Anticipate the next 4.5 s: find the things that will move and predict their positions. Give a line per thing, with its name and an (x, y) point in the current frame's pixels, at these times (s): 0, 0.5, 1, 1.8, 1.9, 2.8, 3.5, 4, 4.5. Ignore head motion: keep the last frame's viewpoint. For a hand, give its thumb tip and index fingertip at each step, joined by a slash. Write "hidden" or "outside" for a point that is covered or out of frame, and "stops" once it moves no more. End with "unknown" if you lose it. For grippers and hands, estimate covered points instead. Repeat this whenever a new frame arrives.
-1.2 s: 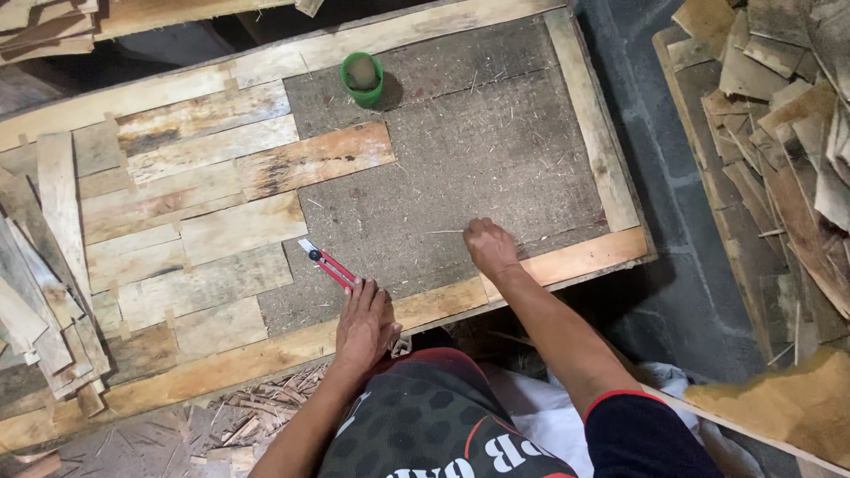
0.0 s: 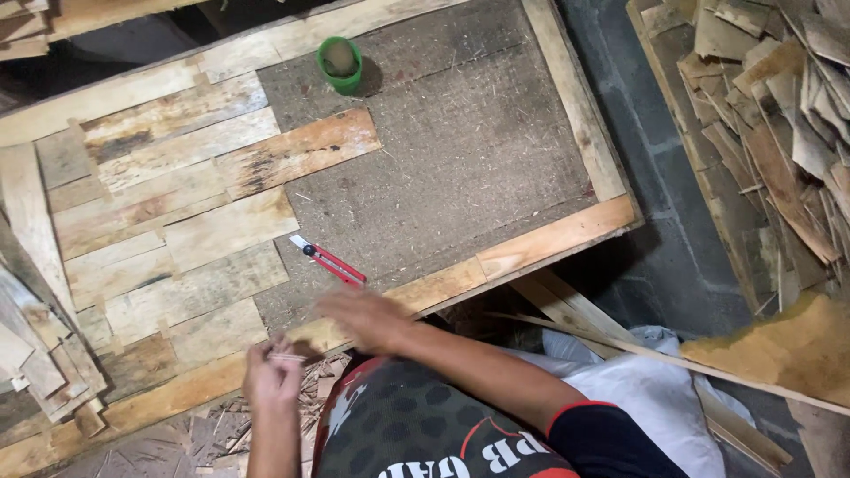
right hand: (343, 321)/(317, 302) (462, 208)/(495, 182) (403, 181)/(422, 141) (458, 103)/(463, 68) (456, 98)/(462, 63) (448, 100)/(446, 68) (454, 57)/(455, 58) (435, 149)/(430, 147) (471, 115)/(493, 80)

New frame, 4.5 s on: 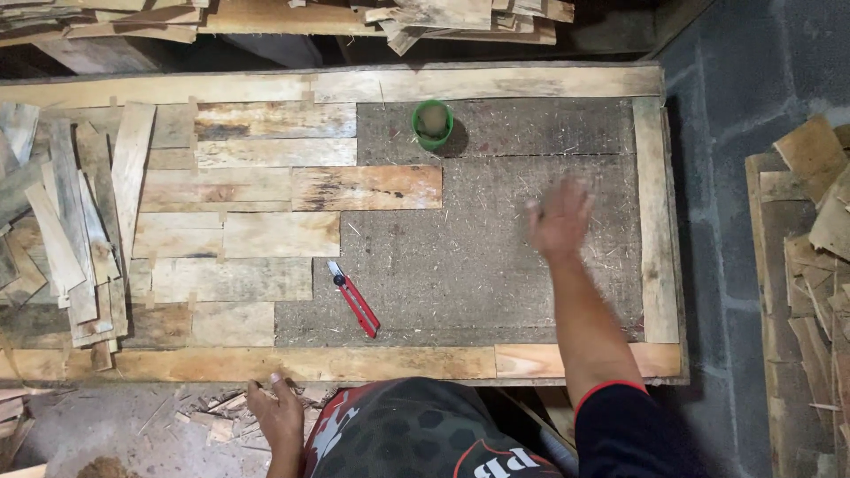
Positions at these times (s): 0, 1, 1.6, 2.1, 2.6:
left hand: (276, 374)/(249, 383) (257, 374)/(227, 382) (293, 360)/(304, 342) (222, 389)/(231, 389) (196, 367)/(150, 383)
right hand: (530, 200)/(563, 173) (449, 295)/(440, 286) (379, 300)/(375, 297) (322, 332)/(315, 323) (339, 317)/(347, 297)

